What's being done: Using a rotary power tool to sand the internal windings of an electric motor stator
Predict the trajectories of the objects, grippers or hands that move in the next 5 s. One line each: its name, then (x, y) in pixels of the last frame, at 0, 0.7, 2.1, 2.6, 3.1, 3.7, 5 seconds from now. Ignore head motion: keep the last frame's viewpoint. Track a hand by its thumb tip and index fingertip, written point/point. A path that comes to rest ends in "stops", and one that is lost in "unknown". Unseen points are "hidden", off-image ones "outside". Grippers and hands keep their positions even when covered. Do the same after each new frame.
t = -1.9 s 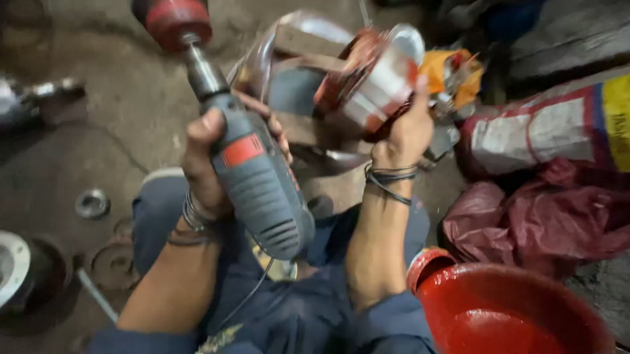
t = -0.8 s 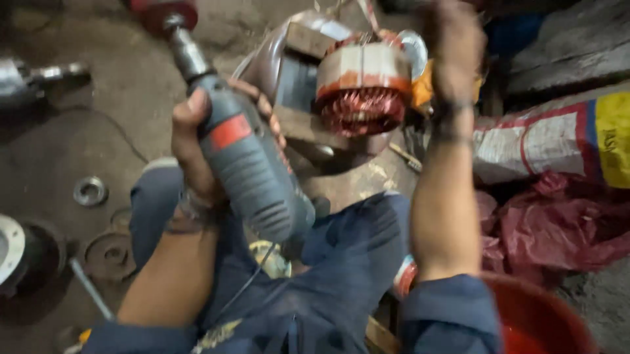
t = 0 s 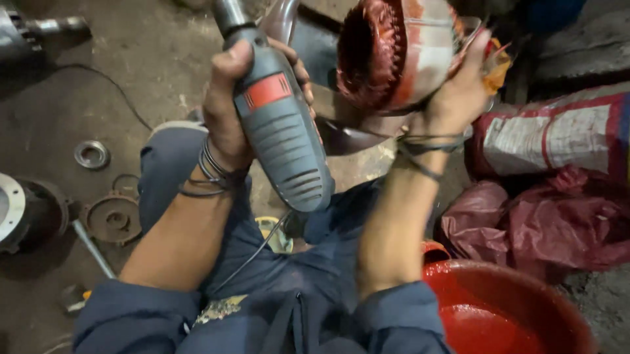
grey and red power drill with wire cup brush: (268, 91) (296, 121) (356, 188) (407, 207) (407, 205) (400, 191) (398, 203)
motor stator with red copper windings: (396, 54) (379, 59) (370, 64) stops
left hand: (237, 54)/(288, 53) (274, 85)/(322, 86) (358, 171)/(384, 164) (421, 222)/(419, 195) (395, 217)/(426, 186) (389, 200)/(418, 173) (412, 205)/(414, 187)
right hand: (488, 42)/(455, 65) (444, 57)/(402, 54) (298, 250)/(361, 224) (343, 253)/(408, 261) (355, 266)/(403, 261) (355, 251)/(407, 244) (345, 256)/(375, 264)

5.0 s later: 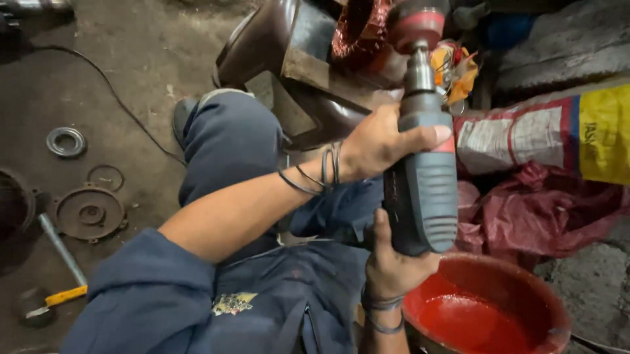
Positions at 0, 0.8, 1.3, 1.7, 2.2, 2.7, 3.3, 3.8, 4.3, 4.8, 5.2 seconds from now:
grey and red power drill with wire cup brush: (429, 146) (436, 142) (425, 148) (432, 141) (414, 151) (416, 147) (413, 154) (409, 154) (401, 161) (394, 159) (386, 155)
left hand: (452, 136)/(439, 134) (445, 132)/(442, 138) (433, 142)/(431, 140) (438, 132)/(440, 131) (423, 146)/(423, 139) (441, 136)/(429, 135) (429, 134)/(417, 140) (432, 136)/(421, 138) (431, 138)/(413, 146) (417, 137)/(402, 144) (410, 134)/(393, 138)
right hand: (377, 205)/(405, 210) (389, 207)/(423, 204) (379, 214)/(415, 203) (384, 210)/(425, 201) (372, 217)/(400, 203) (356, 196)/(401, 196) (361, 205)/(402, 200) (352, 199)/(396, 202) (350, 203)/(402, 200) (348, 203)/(399, 199) (345, 200)/(394, 192)

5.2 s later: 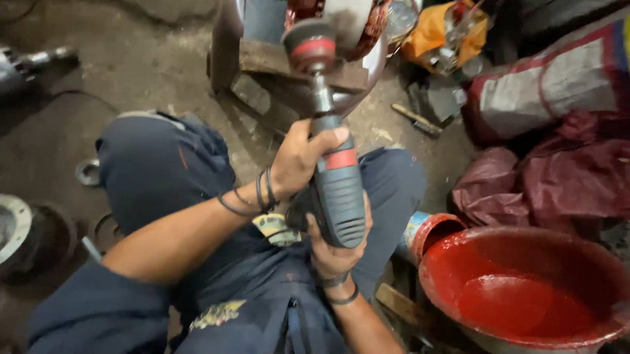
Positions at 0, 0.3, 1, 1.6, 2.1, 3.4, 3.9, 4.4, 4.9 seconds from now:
grey and red power drill with wire cup brush: (338, 159) (333, 167) (356, 160) (350, 162) (345, 148) (333, 164) (313, 162) (350, 152) (339, 164)
left hand: (352, 135)/(345, 139) (345, 142)/(336, 138) (360, 142)/(360, 149) (350, 140)/(351, 149) (344, 123)/(346, 136) (333, 140)/(338, 139) (323, 136)/(339, 135) (360, 128)/(364, 127) (349, 143)/(348, 145)
right hand: (304, 212)/(356, 197) (302, 218)/(351, 204) (314, 209)/(353, 208) (311, 212)/(348, 207) (312, 207)/(364, 194) (302, 215)/(351, 199) (283, 225)/(341, 196) (308, 209)/(367, 192) (302, 214)/(355, 200)

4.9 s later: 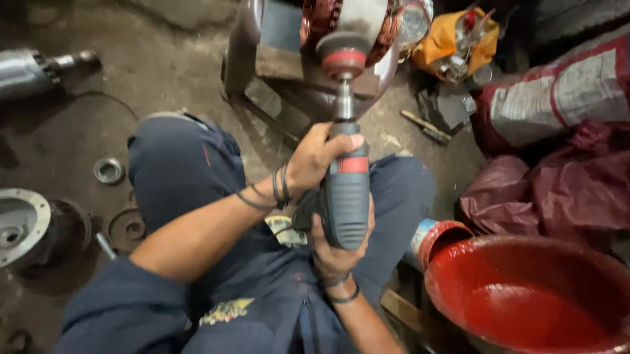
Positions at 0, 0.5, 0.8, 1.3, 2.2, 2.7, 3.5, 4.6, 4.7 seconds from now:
grey and red power drill with wire cup brush: (350, 165) (381, 129) (377, 97) (380, 95) (384, 99) (380, 95) (364, 99) (359, 87) (366, 85)
left hand: (361, 144)/(360, 146) (395, 105)/(400, 112) (362, 62)/(386, 93) (361, 63)/(392, 88) (363, 70)/(399, 90) (360, 65)/(396, 81) (340, 68)/(366, 95) (324, 58)/(366, 75) (336, 60)/(376, 83)
right hand: (312, 213)/(365, 201) (335, 201)/(385, 187) (342, 193)/(384, 174) (350, 191)/(383, 177) (350, 194)/(392, 178) (350, 192)/(389, 177) (338, 194)/(376, 179) (337, 185)/(372, 168) (342, 182)/(384, 161)

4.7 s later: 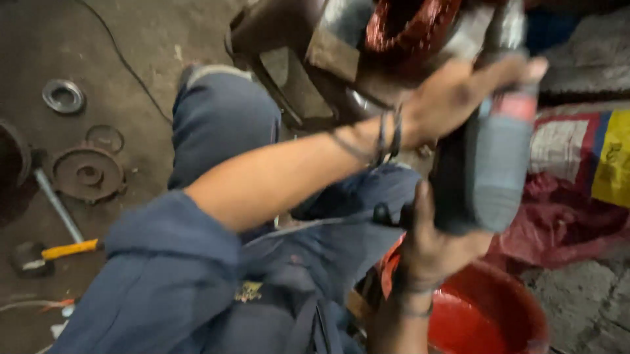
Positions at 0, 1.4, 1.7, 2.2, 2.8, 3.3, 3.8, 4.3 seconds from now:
grey and red power drill with wire cup brush: (508, 106) (492, 125) (487, 126) (426, 56) (468, 18) (479, 71) (494, 144) (493, 146)
motor stator with red copper windings: (425, 33) (425, 33) (425, 33) (425, 33) (438, 47) (437, 28) stops
left hand: (527, 77)/(509, 107) (510, 86)/(501, 116) (510, 88)/(500, 118) outside/(468, 30) outside (502, 20)/(510, 52) (532, 132)/(505, 137) (532, 134)/(502, 140)
right hand: (424, 187)/(478, 179) (411, 205)/(491, 192) (407, 201)/(485, 190) (581, 69)/(542, 74) (490, 7)/(468, 33) (549, 117)/(552, 82) (413, 205)/(447, 198) (409, 208)/(459, 208)

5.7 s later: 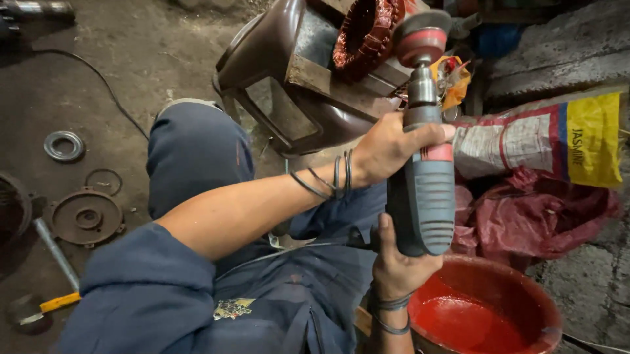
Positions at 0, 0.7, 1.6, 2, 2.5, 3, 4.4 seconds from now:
grey and red power drill with wire cup brush: (431, 152) (434, 141) (423, 158) (416, 160) (410, 171) (427, 164) (422, 180)
left hand: (445, 134)/(444, 144) (444, 124)/(435, 135) (436, 138)/(428, 145) (427, 145)/(417, 158) (421, 154)/(414, 161) (441, 145)/(428, 160) (434, 163)/(423, 173)
right hand: (387, 216)/(400, 217) (387, 205)/(407, 210) (379, 221)/(409, 210) (374, 223)/(399, 218) (370, 234)/(396, 224) (380, 230)/(412, 213) (377, 240)/(411, 230)

